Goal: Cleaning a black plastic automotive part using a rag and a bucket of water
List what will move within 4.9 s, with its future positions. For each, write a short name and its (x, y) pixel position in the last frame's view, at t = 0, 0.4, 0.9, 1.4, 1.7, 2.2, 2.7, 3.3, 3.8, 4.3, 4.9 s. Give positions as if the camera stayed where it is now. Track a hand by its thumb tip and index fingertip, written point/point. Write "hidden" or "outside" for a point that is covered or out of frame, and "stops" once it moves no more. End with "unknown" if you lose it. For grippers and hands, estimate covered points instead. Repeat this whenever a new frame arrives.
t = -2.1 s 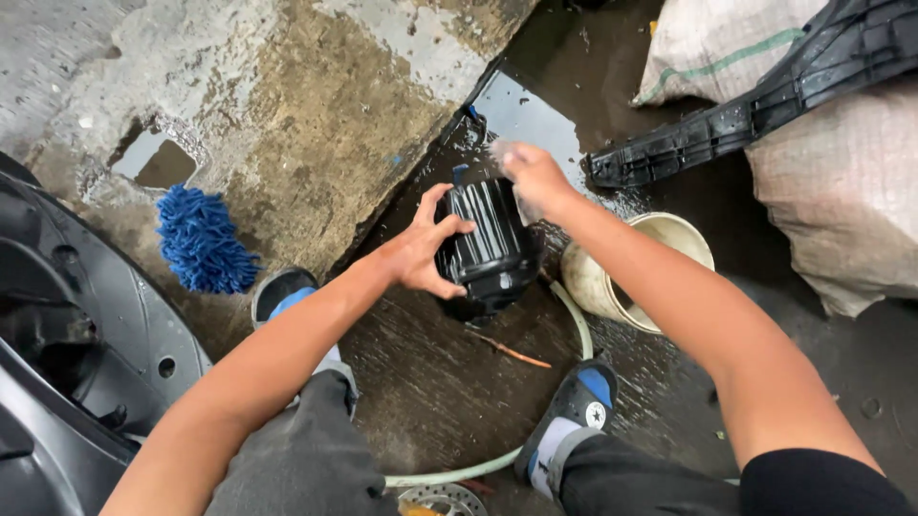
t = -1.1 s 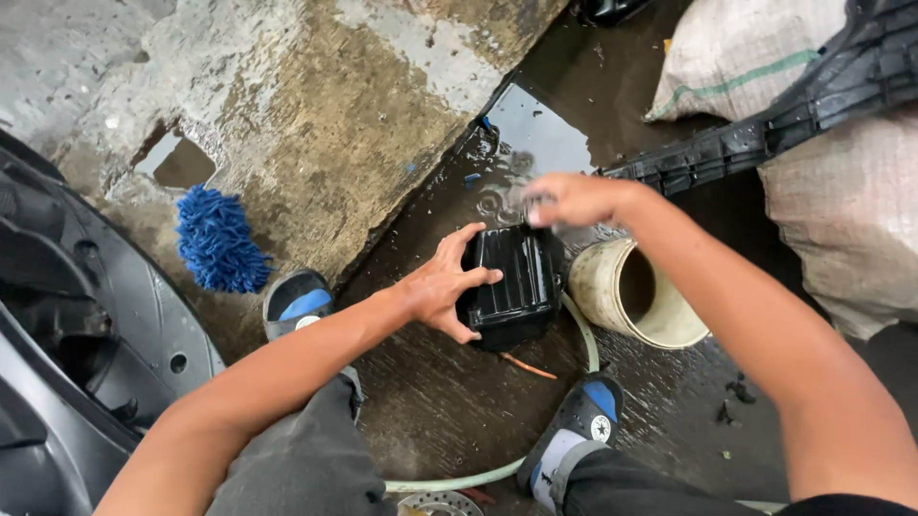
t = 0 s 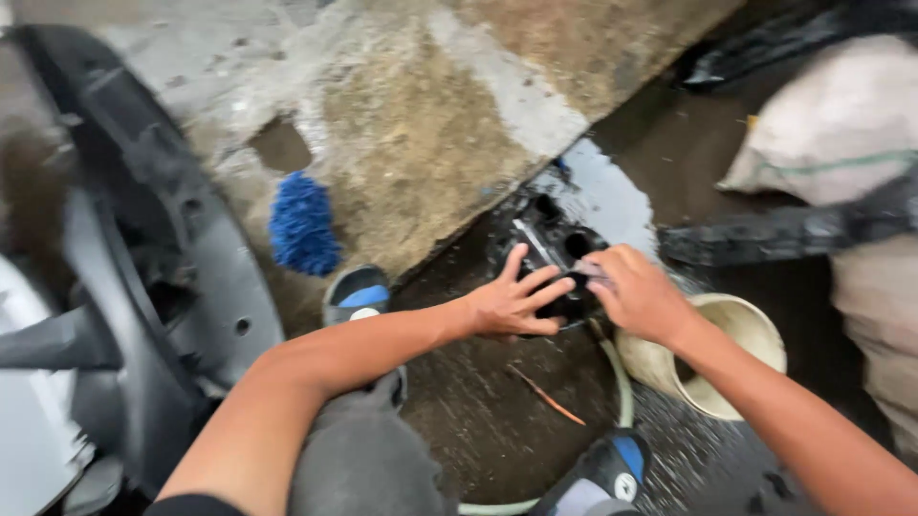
black ribbed plastic housing: (552, 265) (547, 260) (543, 272) (541, 267) (530, 268) (547, 256) (566, 282) (553, 267) stops
small grey rag: (591, 271) (597, 275) (538, 237) (581, 244) (541, 240) (646, 254) (686, 351) (718, 369) (598, 260) (563, 202) (571, 193)
left hand: (540, 319)/(553, 317) (555, 324)/(555, 329) (558, 323)/(554, 328) (555, 320)/(554, 325) (555, 321)/(558, 328) (558, 311)/(556, 313) (526, 338)/(542, 272) (527, 322)/(532, 236) (547, 319)/(545, 225) (548, 317)/(545, 238) (549, 323)/(543, 247)
right hand: (593, 289)/(588, 258) (590, 284)/(589, 268) (544, 242)/(549, 229) (558, 194)/(560, 198) (538, 239)/(543, 234) (646, 212)/(643, 211) (672, 361)/(670, 337) (719, 371)/(702, 352) (592, 280)/(598, 222) (558, 205)/(567, 199) (561, 191)/(569, 193)

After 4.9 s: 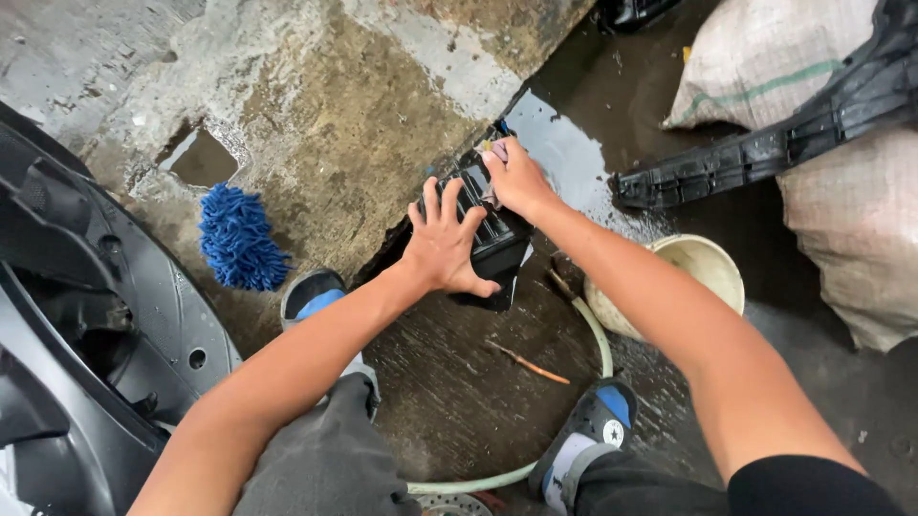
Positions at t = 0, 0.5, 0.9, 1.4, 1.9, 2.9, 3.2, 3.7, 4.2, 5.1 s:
black ribbed plastic housing: (485, 229) (497, 241) (489, 233) (484, 222) (479, 220) (468, 202) (468, 206) (470, 200) (469, 194) (477, 187)
small grey rag: (495, 153) (526, 181) (697, 247) (683, 255) (669, 264) (501, 182) (512, 203) (510, 205) (506, 208) (498, 232)
left hand: (493, 293)/(475, 215) (496, 299)/(483, 220) (485, 308)/(516, 221) (495, 271)/(500, 208) (478, 199)/(469, 168) (484, 194)/(473, 167) (491, 200)/(482, 168) (494, 191)/(483, 163) (490, 166)/(478, 149) (502, 150)/(485, 138)
right hand: (484, 153)/(494, 153) (515, 159)/(535, 177) (680, 253)/(671, 232) (600, 307)/(610, 269) (675, 276)/(657, 265) (499, 186)/(502, 162) (509, 227)/(515, 195) (514, 185)/(515, 161) (499, 211)/(499, 188) (485, 224)/(485, 220)

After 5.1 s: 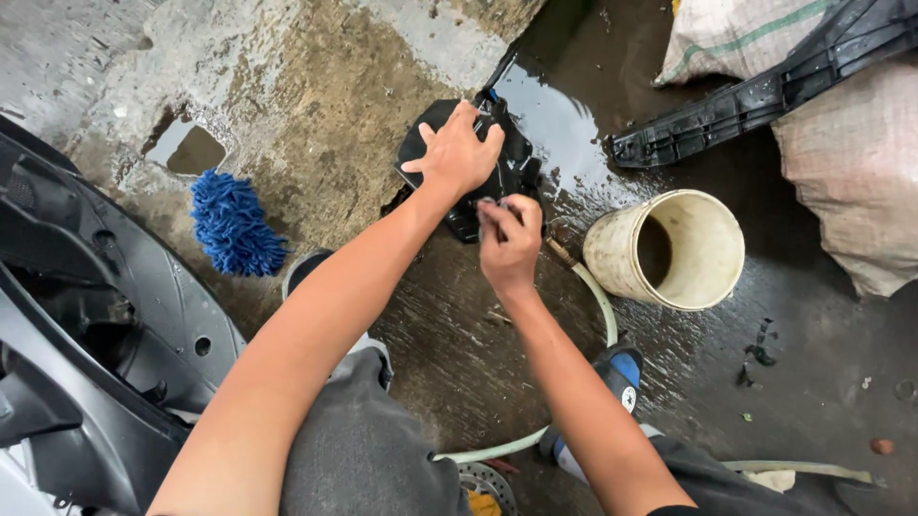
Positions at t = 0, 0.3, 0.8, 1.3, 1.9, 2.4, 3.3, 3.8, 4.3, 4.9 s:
black ribbed plastic housing: (470, 169) (464, 167) (486, 199) (499, 200) (488, 182) (492, 183) (524, 234) (497, 218) (492, 222) (485, 224)
small grey rag: (495, 215) (514, 208) (669, 278) (606, 258) (523, 232) (544, 223) (660, 279) (664, 290) (512, 224) (523, 217)
left hand: (494, 128)/(476, 117) (488, 127)/(470, 116) (529, 188)/(512, 185) (526, 185)/(520, 178) (537, 150)/(513, 128) (536, 146)/(516, 130) (502, 278)/(505, 192) (477, 272)/(484, 192) (479, 266)/(479, 188) (482, 261)/(482, 185)
right hand: (481, 207)/(481, 203) (519, 160)/(513, 154) (653, 268)/(647, 262) (623, 298)/(615, 278) (526, 246)/(531, 234) (530, 230)/(557, 216) (631, 278)/(649, 270) (646, 287)/(635, 271) (513, 235)/(505, 221) (525, 208)/(513, 214)

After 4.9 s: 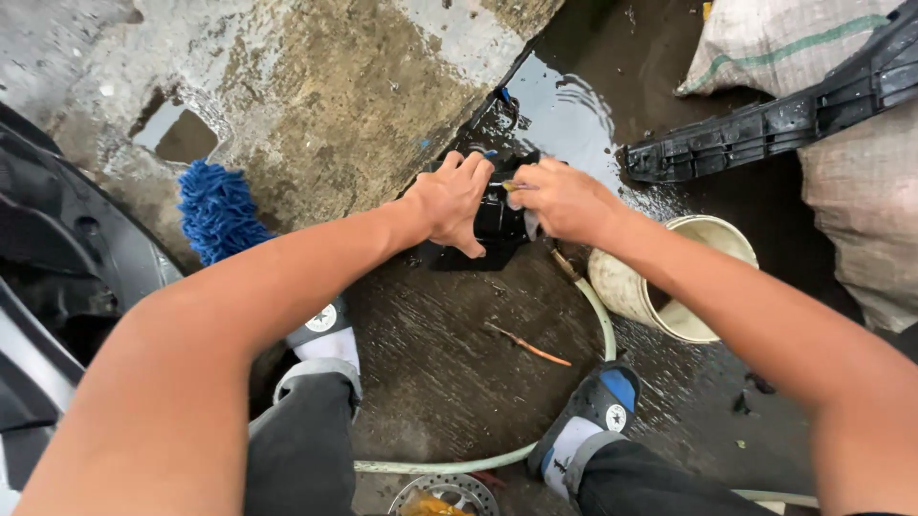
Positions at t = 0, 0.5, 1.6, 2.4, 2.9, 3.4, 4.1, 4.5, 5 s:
small grey rag: (525, 208) (539, 194) (607, 153) (611, 177) (614, 194) (534, 174) (514, 193) (514, 186) (539, 160)
left hand: (479, 251)/(484, 171) (485, 250)/(486, 171) (471, 263)/(480, 181) (454, 269)/(486, 207) (459, 268)/(489, 211) (464, 271)/(488, 210) (459, 270)/(489, 213) stops
right hand: (528, 199)/(515, 204) (527, 220)/(527, 186) (605, 98)/(595, 97) (611, 284)/(624, 252) (606, 212)/(602, 165) (526, 183)/(542, 178) (520, 200)/(517, 183) (517, 193)/(511, 188) (519, 191)/(511, 182)

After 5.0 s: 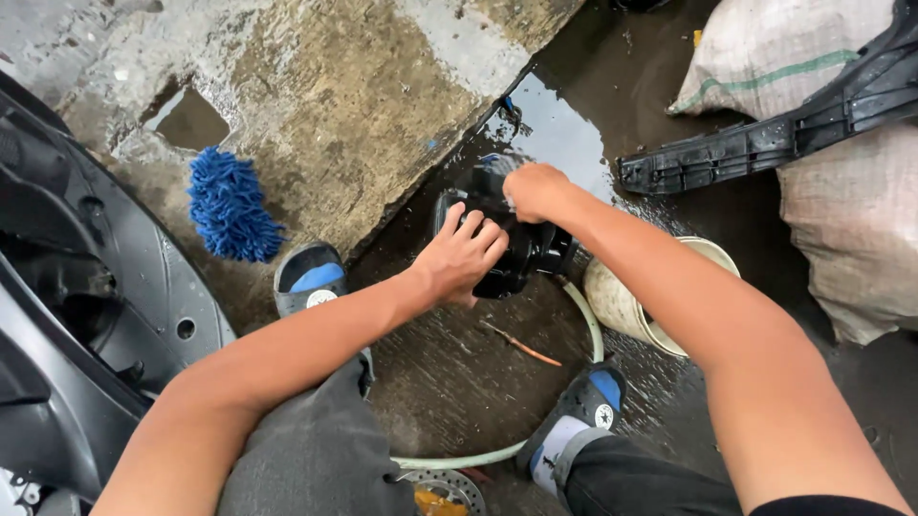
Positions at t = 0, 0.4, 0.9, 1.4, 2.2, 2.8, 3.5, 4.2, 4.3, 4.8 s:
black ribbed plastic housing: (505, 235) (505, 231) (498, 233) (500, 235) (500, 237) (504, 231) (520, 227) (558, 220) stops
small grey rag: (547, 188) (573, 165) (498, 182) (464, 193) (458, 189) (581, 240) (719, 297) (724, 319) stops
pale green hose with brass nozzle: (594, 327) (594, 327) (594, 327) (594, 327) (594, 327) (594, 327) (594, 327) (639, 331) (637, 323) (608, 338)
left hand: (466, 284)/(500, 233) (465, 282)/(499, 231) (466, 285)/(503, 233) (468, 283)/(501, 237) (467, 279)/(499, 242) (468, 278)/(500, 229) (504, 269)/(512, 197) (465, 274)/(449, 229) (483, 300)/(462, 261) (531, 304)/(523, 322)
right hand: (524, 215)/(516, 206) (567, 185)/(559, 174) (502, 191)/(503, 188) (465, 196)/(452, 165) (449, 203)/(439, 194) (494, 203)/(505, 194) (709, 291)/(708, 279) (600, 293)/(620, 267) (598, 288)/(616, 263) (590, 326)/(588, 308)

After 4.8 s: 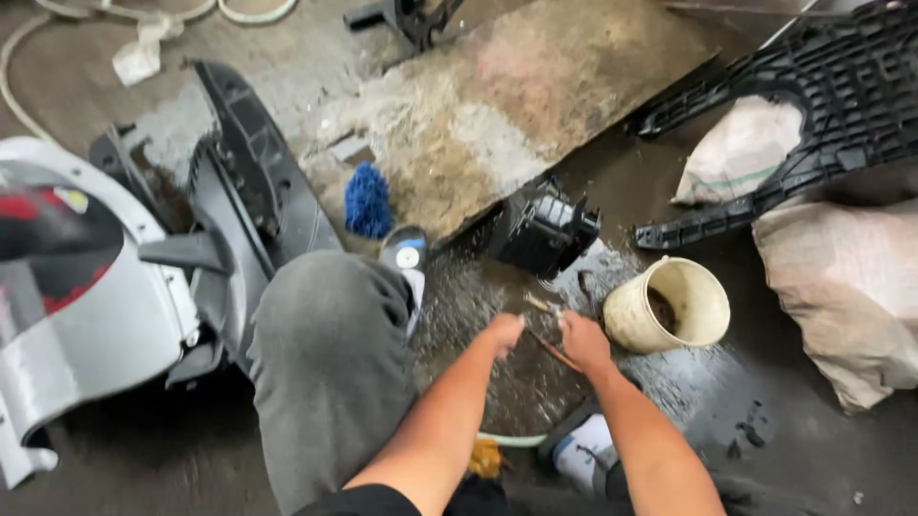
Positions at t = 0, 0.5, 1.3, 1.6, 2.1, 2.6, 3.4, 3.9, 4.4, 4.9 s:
pale green hose with brass nozzle: (577, 337) (609, 361) (598, 378) (570, 385) (585, 407) (580, 391) (566, 368) (576, 370) (594, 347) (625, 356)
blue chenille wash mitt: (367, 201) (367, 201) (367, 201) (367, 201) (367, 201) (367, 201) (367, 201) (381, 203) (513, 299) (536, 308)
left hand: (524, 328)/(516, 345) (560, 278)/(568, 269) (520, 293)/(524, 295) (494, 296)/(502, 297) (517, 297)/(526, 311) (557, 300)/(552, 309) (437, 220)/(419, 207) (400, 207)/(386, 216) (521, 295)/(523, 291) (552, 308)/(544, 303)
right hand: (565, 331)/(566, 325) (576, 311)/(576, 307) (589, 304)/(594, 296) (540, 333)/(543, 322) (572, 331)/(579, 321) (556, 337)/(565, 329) (525, 328)/(542, 316) (524, 324)/(543, 331) (578, 331)/(590, 335) (606, 347)/(609, 347)

